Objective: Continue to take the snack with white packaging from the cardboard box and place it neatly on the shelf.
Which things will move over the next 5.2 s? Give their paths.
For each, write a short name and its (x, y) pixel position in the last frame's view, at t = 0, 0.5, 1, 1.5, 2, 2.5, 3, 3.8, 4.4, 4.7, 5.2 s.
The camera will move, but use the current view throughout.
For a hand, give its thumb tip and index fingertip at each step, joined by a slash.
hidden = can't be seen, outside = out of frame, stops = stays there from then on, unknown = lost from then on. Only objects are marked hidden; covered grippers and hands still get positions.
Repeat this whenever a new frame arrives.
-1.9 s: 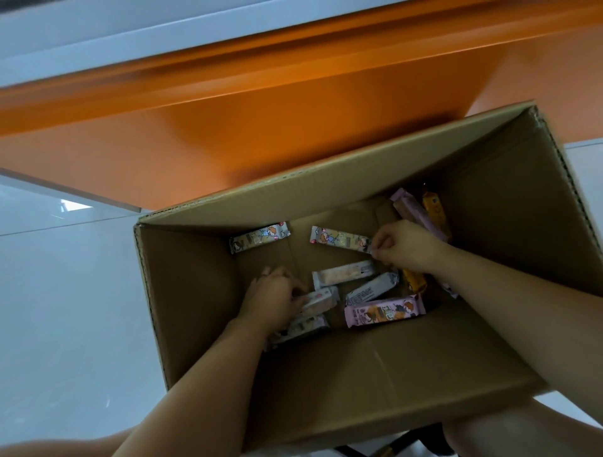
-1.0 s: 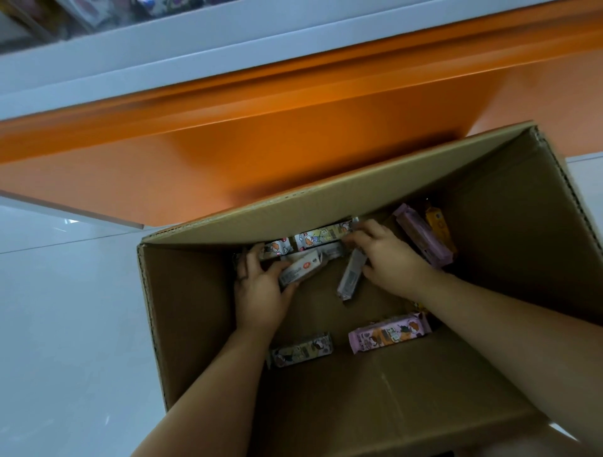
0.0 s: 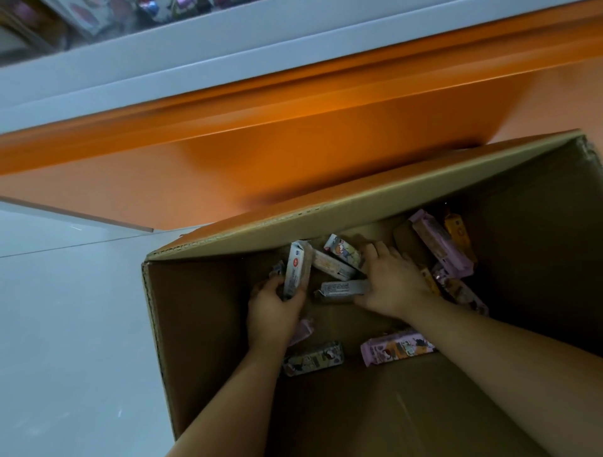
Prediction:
white snack bar: (278, 271) (297, 282) (279, 282) (281, 277) (305, 273) (308, 272) (304, 291) hidden hidden hidden hidden
white snack bar: (345, 252) (338, 281) (331, 276) (323, 250) hidden hidden hidden hidden hidden hidden hidden
white snack bar: (332, 266) (313, 268) (311, 272) (313, 274) hidden hidden hidden hidden hidden hidden hidden
white snack bar: (343, 288) (344, 331) (331, 318) (344, 282) (343, 272) (347, 271) (382, 299) hidden hidden hidden hidden
white snack bar: (298, 269) (302, 268) (291, 274) (294, 272) (321, 271) (324, 271) (336, 321) hidden hidden hidden hidden
left hand: (303, 280)/(291, 277) (316, 277)/(284, 267) (300, 281)/(272, 269) (304, 277)/(273, 262) (325, 286)/(301, 267) (329, 286)/(307, 261) (346, 331)/(304, 271) unknown
right hand: (347, 293)/(357, 249) (337, 300)/(333, 270) (332, 327)/(339, 248) (344, 285)/(348, 241) (340, 274)/(342, 247) (338, 275)/(345, 246) (365, 308)/(377, 228) unknown

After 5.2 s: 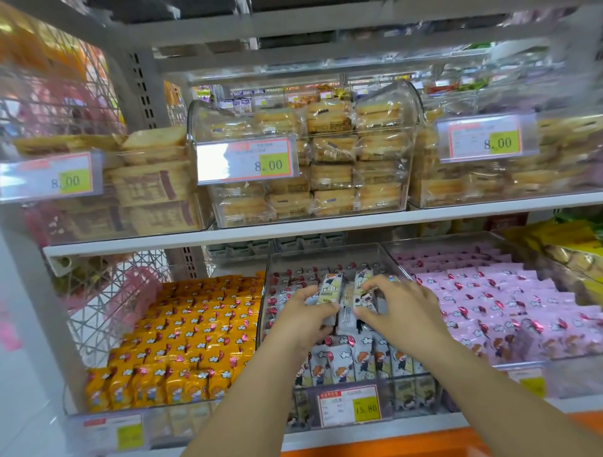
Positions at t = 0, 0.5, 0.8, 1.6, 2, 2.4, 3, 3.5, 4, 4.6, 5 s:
white snack bar: (329, 294) (310, 286) (310, 352) (319, 362) (324, 366) (315, 364) stops
white snack bar: (364, 290) (379, 274) (370, 325) (387, 334) (390, 359) (394, 356) stops
white snack bar: hidden (385, 307) (385, 307) (385, 307) (385, 307) (385, 307) (385, 307) (394, 315) (402, 322) hidden hidden
white snack bar: (385, 295) (396, 297) (404, 298) (404, 298) (404, 298) (402, 295) (405, 292) (410, 329) hidden hidden hidden
white snack bar: (347, 307) (347, 307) (347, 307) (347, 307) (347, 307) (354, 308) (340, 270) (392, 284) (358, 273) (389, 280) (443, 292)
left hand: (338, 305)/(319, 288) (319, 296)/(311, 281) (315, 343)/(296, 322) (321, 360)/(321, 330) (315, 367)/(322, 338) (342, 306)/(333, 294) (330, 268)/(331, 254) (385, 281)/(381, 276) (364, 294)/(363, 273) (401, 294)/(385, 280) (422, 309)/(415, 276)
right hand: (350, 298)/(358, 282) (390, 289)/(387, 273) (386, 359)/(377, 338) (391, 338)/(369, 286) (387, 359)/(379, 340) (404, 304)/(398, 277) (417, 292)/(422, 295) (413, 335)/(419, 339) (398, 348)/(387, 289) (403, 337)/(399, 304) (428, 293)/(424, 267)

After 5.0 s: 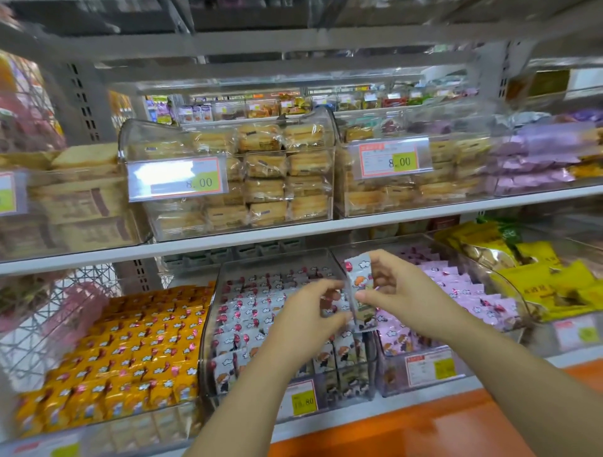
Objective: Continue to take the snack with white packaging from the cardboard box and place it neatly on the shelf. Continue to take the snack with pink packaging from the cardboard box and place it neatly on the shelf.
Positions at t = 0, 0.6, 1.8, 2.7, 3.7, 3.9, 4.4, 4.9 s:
white snack bar: (361, 290) (361, 340) (344, 348) stops
left hand: (349, 307)/(345, 277) (323, 308)/(314, 286) (252, 359)/(248, 324) outside outside outside outside outside
right hand: (352, 292)/(348, 270) (349, 328)/(348, 319) (324, 334)/(312, 320) outside outside outside outside outside

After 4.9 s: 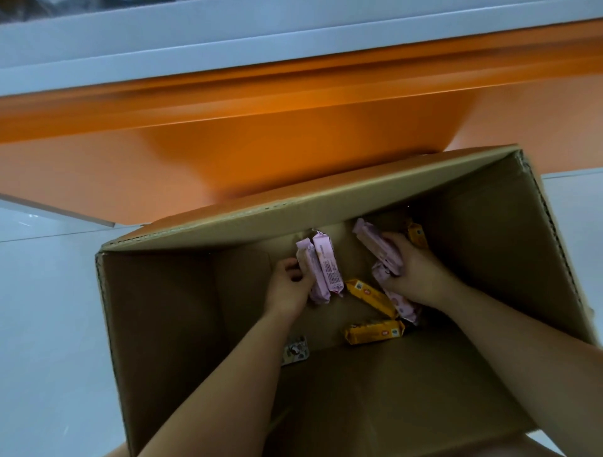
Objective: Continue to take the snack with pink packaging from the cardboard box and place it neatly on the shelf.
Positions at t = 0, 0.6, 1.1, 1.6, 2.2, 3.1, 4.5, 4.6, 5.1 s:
pink snack bar: (328, 263) (323, 287) (323, 293) (323, 295) hidden hidden hidden hidden hidden
pink snack bar: (379, 246) (330, 262) (335, 261) (337, 254) outside hidden hidden hidden hidden
pink snack bar: (396, 294) (312, 254) hidden hidden hidden hidden hidden hidden hidden
pink snack bar: (312, 270) (311, 299) (314, 263) (314, 256) hidden hidden hidden hidden hidden
left hand: (312, 269)/(299, 258) (313, 292)/(303, 265) (313, 265)/(305, 250) (311, 262)/(312, 247) unknown
right hand: (376, 277)/(376, 228) (338, 274)/(341, 249) (328, 277)/(331, 243) (333, 279)/(329, 232) unknown

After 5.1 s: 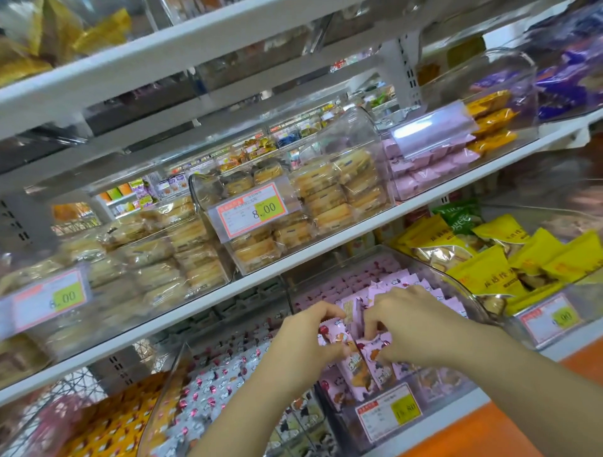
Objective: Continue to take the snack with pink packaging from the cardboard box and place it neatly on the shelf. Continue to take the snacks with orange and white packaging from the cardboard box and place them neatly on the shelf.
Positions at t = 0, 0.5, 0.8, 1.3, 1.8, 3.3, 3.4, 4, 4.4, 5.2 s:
pink snack bar: (352, 314) (352, 314) (352, 314) (356, 305) (287, 334) (381, 366) stops
pink snack bar: hidden (371, 300) (371, 300) (379, 271) (315, 303) (457, 265) (460, 262) (474, 285) (463, 301) (452, 305)
pink snack bar: (347, 356) (359, 370) (358, 373) (344, 375) (344, 375) hidden hidden hidden hidden hidden
left hand: (352, 341)/(347, 314) (363, 363)/(361, 334) (366, 346)/(353, 313) (365, 309)/(347, 296) (268, 311)/(283, 312) (446, 268)/(448, 255) (443, 264)/(446, 253) (450, 318)/(443, 314) (449, 320)/(440, 312) (425, 316)/(426, 296)
right hand: (366, 348)/(357, 330) (379, 313)/(362, 311) (376, 315)/(360, 313) (378, 290)/(389, 278) (324, 298)/(324, 268) (462, 241)/(475, 228) (466, 240)/(483, 227) (459, 262)/(477, 247) (437, 293)/(462, 282) (454, 351)/(437, 323)

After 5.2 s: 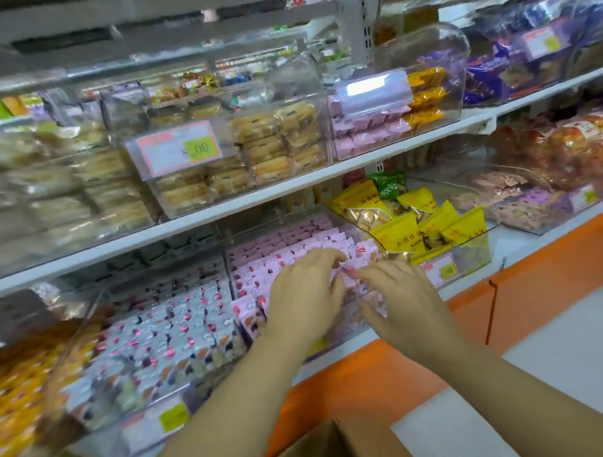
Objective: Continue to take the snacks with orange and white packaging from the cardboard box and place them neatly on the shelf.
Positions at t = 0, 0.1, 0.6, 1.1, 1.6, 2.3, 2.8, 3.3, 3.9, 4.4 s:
left hand: (343, 268)/(347, 251) (331, 304)/(337, 290) outside outside outside outside outside outside outside outside
right hand: (362, 297)/(353, 274) (342, 338)/(331, 315) outside outside outside outside outside outside outside outside

